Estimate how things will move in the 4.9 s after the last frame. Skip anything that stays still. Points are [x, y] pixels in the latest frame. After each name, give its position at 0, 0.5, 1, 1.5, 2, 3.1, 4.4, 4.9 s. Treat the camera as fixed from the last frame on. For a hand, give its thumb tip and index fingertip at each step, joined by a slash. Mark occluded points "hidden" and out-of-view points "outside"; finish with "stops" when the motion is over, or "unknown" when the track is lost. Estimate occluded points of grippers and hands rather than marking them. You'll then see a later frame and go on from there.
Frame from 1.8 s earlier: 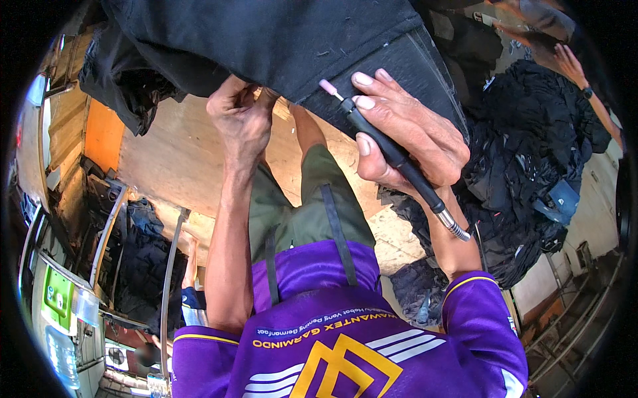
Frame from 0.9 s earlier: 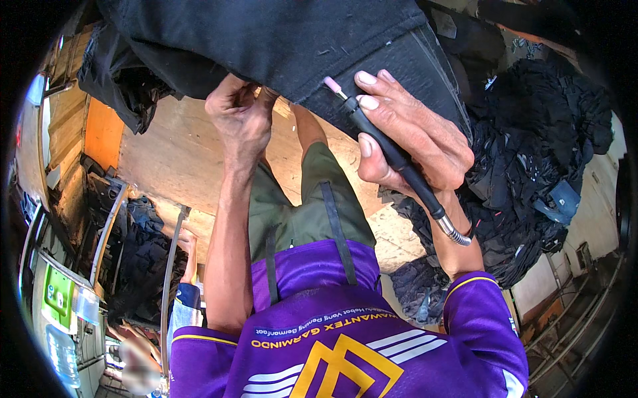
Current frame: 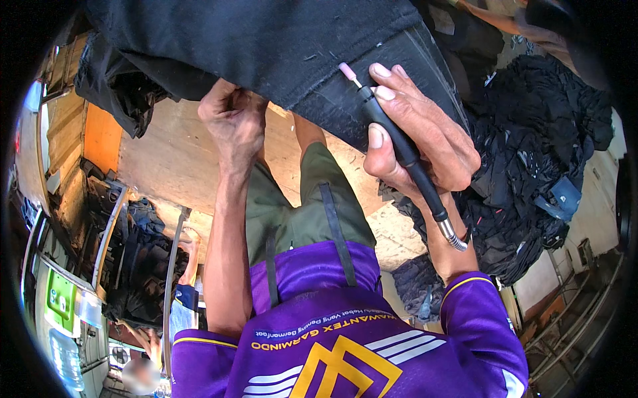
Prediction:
black rotary grinder pen with pink tip: [404, 150] [415, 147] [409, 153] [417, 146] [425, 139] [500, 153] [539, 168] [371, 109]
black denim shorts: [264, 42] [260, 38] [259, 35] [260, 35] [258, 35] outside [467, 136] [294, 4]
left hand: [264, 82]/[256, 73] [272, 73]/[273, 73] [269, 74]/[270, 82] [275, 74]/[272, 80] [270, 74]/[265, 85] [216, 128]/[185, 90] [453, 103]/[438, 87] unknown
right hand: [371, 119]/[378, 90] [389, 118]/[390, 86] [374, 122]/[377, 93] [386, 113]/[392, 85] [405, 108]/[409, 72] [525, 111]/[498, 79] [546, 159]/[548, 154] [304, 69]/[340, 42]

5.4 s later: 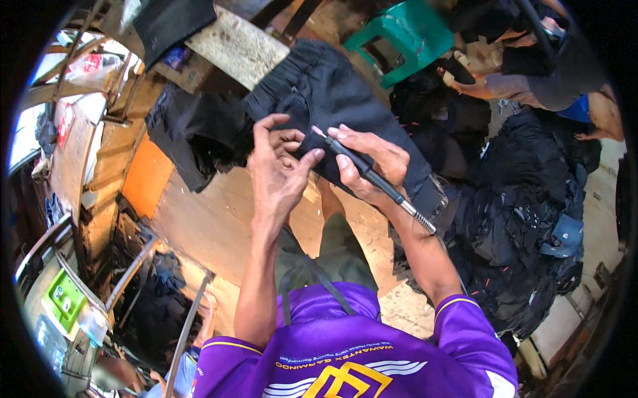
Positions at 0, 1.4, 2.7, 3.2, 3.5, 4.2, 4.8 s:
black rotary grinder pen with pink tip: [369, 174] [356, 172] [356, 160] [356, 156] [355, 164] [351, 173] [419, 193]
black denim shorts: [334, 107] [333, 124] [328, 113] [324, 116] [323, 118] [322, 125] [335, 120]
left hand: [318, 152]/[286, 118] [316, 155]/[279, 119] [316, 161]/[273, 125] [317, 161]/[287, 123] [315, 158]/[273, 120] [314, 158]/[274, 127] [297, 148]/[241, 104]
right hand: [344, 154]/[343, 138] [336, 162]/[333, 143] [335, 155]/[337, 134] [333, 152]/[337, 130] [334, 156]/[336, 136] [330, 164]/[327, 149] [412, 159]/[405, 145]

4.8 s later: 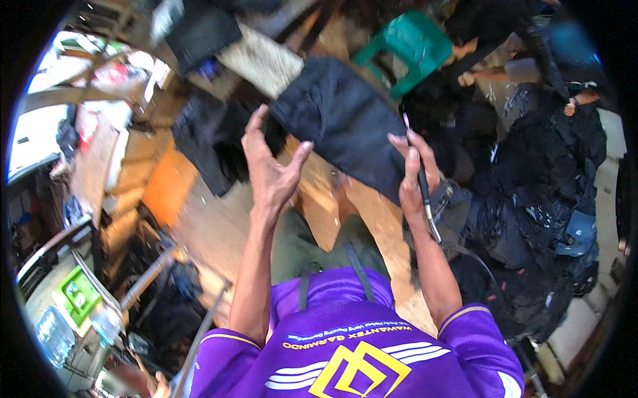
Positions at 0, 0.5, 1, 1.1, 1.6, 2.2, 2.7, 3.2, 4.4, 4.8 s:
black rotary grinder pen with pink tip: [421, 179] [406, 191] [348, 158] [366, 164] [362, 158] [362, 160] [369, 167] [378, 174] [415, 181] [399, 187]
black denim shorts: [344, 119] [352, 121] [318, 94] [316, 102] [317, 103] [324, 112] [332, 117] [333, 117] [332, 121] [328, 124]
left hand: [314, 144]/[267, 107] [348, 135]/[314, 113] [280, 65]/[247, 34] [276, 62]/[245, 35] [331, 147]/[319, 107] [329, 149]/[321, 107] [332, 153]/[322, 108] [331, 155]/[320, 108] [374, 166]/[343, 152] [349, 168]/[336, 158]
right hand: [412, 149]/[405, 139] [388, 168]/[405, 162] [323, 138]/[334, 128] [342, 139]/[342, 132] [346, 148]/[343, 134] [346, 150]/[342, 136] [355, 159]/[351, 144] [362, 166]/[358, 152] [399, 170]/[399, 156] [383, 175]/[381, 164]

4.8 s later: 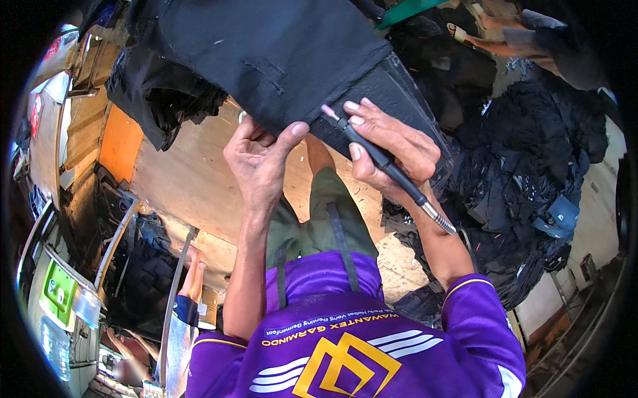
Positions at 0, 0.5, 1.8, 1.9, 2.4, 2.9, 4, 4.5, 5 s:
black rotary grinder pen with pink tip: [382, 161] [367, 171] [382, 158] [401, 144] [371, 165] [375, 162] [387, 151] [393, 145] [398, 140]
black denim shorts: [271, 52] [276, 59] [278, 63] [277, 63] [274, 67] [274, 71] stops
left hand: [302, 122]/[283, 103] [302, 125]/[283, 111] [296, 129]/[282, 112] [294, 124]/[281, 110] [292, 121]/[278, 106] [291, 120]/[280, 108] [289, 121]/[277, 107] [286, 122]/[274, 106] [282, 127]/[258, 112]
right hand: [357, 137]/[356, 119] [343, 152]/[335, 133] [365, 134]/[367, 112] [378, 125]/[380, 101] [347, 151]/[340, 129] [351, 146]/[346, 123] [364, 133]/[367, 110] [372, 126]/[375, 104] [383, 121]/[386, 97]

